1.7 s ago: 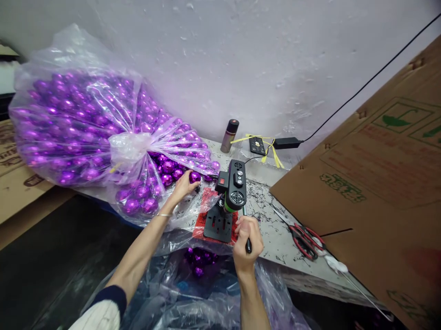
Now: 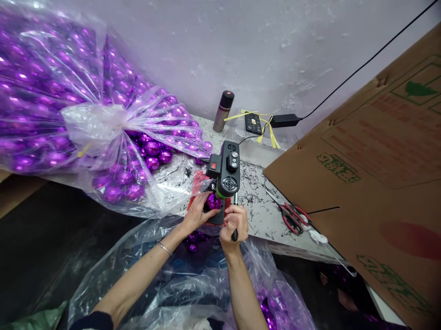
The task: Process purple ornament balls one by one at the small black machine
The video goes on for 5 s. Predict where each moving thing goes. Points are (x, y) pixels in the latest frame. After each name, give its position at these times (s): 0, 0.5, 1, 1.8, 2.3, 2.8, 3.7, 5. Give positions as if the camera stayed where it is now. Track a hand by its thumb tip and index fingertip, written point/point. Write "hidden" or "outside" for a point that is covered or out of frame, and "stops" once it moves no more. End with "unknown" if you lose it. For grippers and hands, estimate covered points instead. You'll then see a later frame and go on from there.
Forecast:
shiny purple ornament ball: (207, 148) (207, 148) (207, 148) (207, 148) (198, 158) (192, 200) (212, 202) (214, 202)
black-handled machine lever: (234, 234) (233, 233) (227, 232) (240, 230) (239, 230) (244, 228) (244, 230) (234, 233)
left hand: (216, 208)/(213, 193) (216, 208)/(213, 193) (217, 206)/(214, 192) (201, 162)/(199, 158) (202, 164)/(198, 157) (196, 198)/(197, 195) (215, 209)/(211, 194) (218, 208)/(215, 193)
right hand: (233, 218)/(223, 221) (232, 218)/(223, 222) (230, 219)/(221, 223) (239, 210)/(228, 219) (238, 211)/(227, 222) (240, 207)/(230, 219) (240, 209)/(231, 220) (234, 219)/(223, 222)

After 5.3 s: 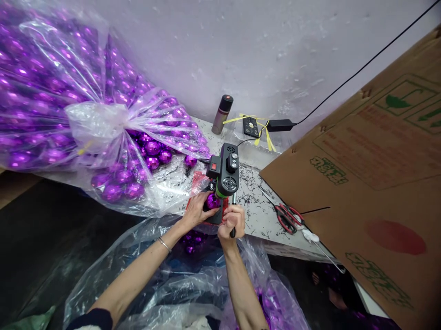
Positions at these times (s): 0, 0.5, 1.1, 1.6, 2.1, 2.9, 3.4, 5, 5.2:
shiny purple ornament ball: (213, 201) (206, 216) hidden hidden hidden hidden hidden hidden hidden
shiny purple ornament ball: (190, 160) (190, 160) (192, 162) (210, 202) (213, 201) (213, 201) (213, 202) hidden hidden
black-handled machine lever: (233, 231) (244, 226) (238, 229) (249, 222) (250, 220) (234, 231) (233, 231) (237, 229) (238, 229)
left hand: (216, 208)/(213, 193) (210, 225)/(207, 204) (195, 169)/(192, 159) (214, 211)/(208, 195) (216, 209)/(211, 193) stops
right hand: (231, 218)/(222, 221) (241, 207)/(230, 218) (238, 211)/(227, 221) (244, 201)/(234, 215) (244, 199)/(235, 213) (233, 215)/(222, 220) (233, 216)/(223, 221) (236, 211)/(226, 221) (237, 210)/(227, 221)

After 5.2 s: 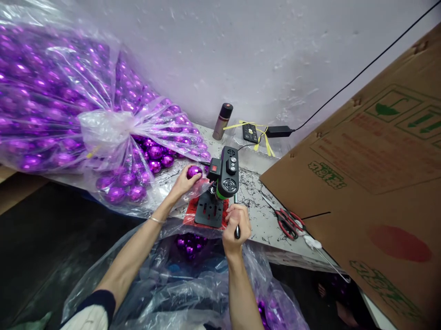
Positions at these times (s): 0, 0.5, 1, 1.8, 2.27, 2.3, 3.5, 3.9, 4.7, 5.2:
shiny purple ornament ball: (194, 172) (201, 209) (212, 204) (213, 205) (213, 205) (213, 204) hidden hidden hidden hidden
shiny purple ornament ball: hidden hidden hidden hidden hidden hidden hidden (186, 191) (211, 208) (212, 205)
black-handled machine lever: (237, 231) (247, 221) (246, 225) (233, 234) (232, 234) (232, 235) (236, 231) (245, 225) (244, 227) (241, 231)
left hand: (202, 175)/(197, 167) (208, 216)/(204, 199) (213, 213)/(212, 197) (215, 213)/(213, 196) (215, 213)/(213, 196) (215, 213)/(213, 197) (177, 167)/(177, 155) (188, 189)/(187, 183) (212, 215)/(212, 199) (215, 213)/(214, 197)
right hand: (236, 212)/(226, 223) (243, 200)/(234, 215) (242, 204)/(232, 217) (232, 218)/(222, 222) (231, 221)/(223, 224) (231, 221)/(223, 224) (236, 213)/(225, 223) (240, 205)/(231, 218) (240, 207)/(230, 216) (237, 212)/(228, 221)

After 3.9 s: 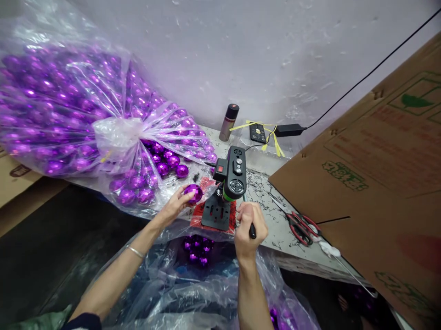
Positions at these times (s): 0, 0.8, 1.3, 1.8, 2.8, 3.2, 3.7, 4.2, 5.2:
shiny purple ornament ball: (193, 193) (218, 211) (219, 207) (220, 208) (218, 212) hidden hidden hidden hidden
shiny purple ornament ball: (182, 171) (182, 171) (182, 171) (182, 171) (182, 171) (180, 170) (194, 184) (219, 205) (220, 207)
black-handled machine lever: (252, 230) (251, 232) (249, 235) (240, 238) (251, 231) (245, 234) (250, 231) (255, 227) (240, 238)
left hand: (194, 191)/(194, 185) (219, 218)/(219, 202) (223, 215)/(221, 199) (223, 216)/(221, 199) (221, 223)/(219, 205) (188, 174)/(180, 167) (201, 186)/(195, 177) (222, 214)/(217, 197) (224, 216)/(220, 198)
right hand: (247, 209)/(238, 222) (246, 211)/(236, 220) (244, 215)/(235, 225) (239, 223)/(229, 226) (246, 213)/(235, 223) (243, 216)/(232, 226) (246, 210)/(236, 223) (250, 205)/(240, 219) (240, 222)/(229, 227)

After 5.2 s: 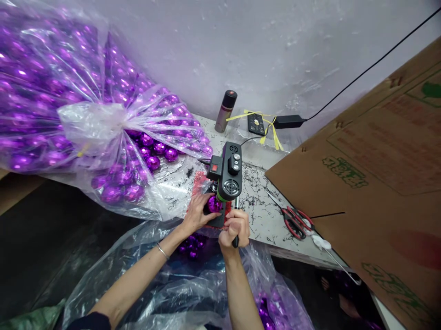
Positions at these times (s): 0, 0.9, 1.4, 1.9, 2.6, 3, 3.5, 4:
shiny purple ornament ball: (215, 204) (214, 202) (204, 229) hidden hidden hidden hidden hidden
shiny purple ornament ball: (207, 165) (207, 165) (207, 165) (205, 180) (203, 203) (213, 204) stops
black-handled machine lever: (235, 239) (231, 237) (240, 234) (239, 236) (248, 231) (248, 233) (240, 239) (234, 240)
left hand: (218, 212)/(215, 194) (218, 208)/(215, 191) (201, 210)/(204, 196) unknown
right hand: (235, 222)/(224, 226) (232, 221)/(223, 225) (240, 213)/(228, 223) (238, 214)/(226, 227) (245, 207)/(234, 222) (244, 209)/(232, 221) (238, 217)/(226, 225) (235, 223)/(223, 226)

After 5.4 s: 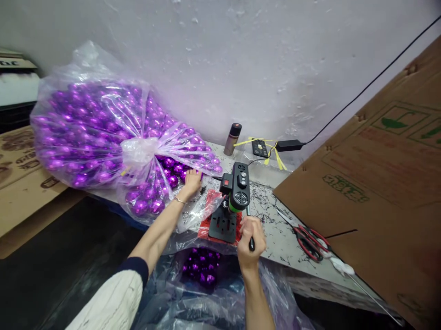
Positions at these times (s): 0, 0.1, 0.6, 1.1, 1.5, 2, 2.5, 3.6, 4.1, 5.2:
shiny purple ornament ball: hidden hidden hidden (198, 172) (198, 172) (198, 172) (198, 172) (201, 200) (208, 214) (263, 208)
black-handled machine lever: (252, 243) (251, 243) (260, 237) (258, 243) (247, 250) (246, 248) (257, 239) (252, 245) (253, 244) (252, 234)
left hand: (200, 179)/(202, 172) (201, 181)/(202, 173) (222, 228)/(219, 212) (230, 228)/(225, 211) (229, 227)/(225, 211) (229, 226)/(225, 210) (228, 232)/(225, 215) (206, 205)/(200, 191) (211, 222)/(207, 204) (197, 233)/(204, 235)
right hand: (249, 223)/(241, 235) (249, 223)/(241, 235) (254, 214)/(245, 228) (252, 220)/(243, 231) (246, 232)/(236, 236) (245, 233)/(236, 237) (252, 222)/(243, 232) (249, 224)/(240, 235) (250, 224)/(240, 234) (256, 213)/(267, 202)

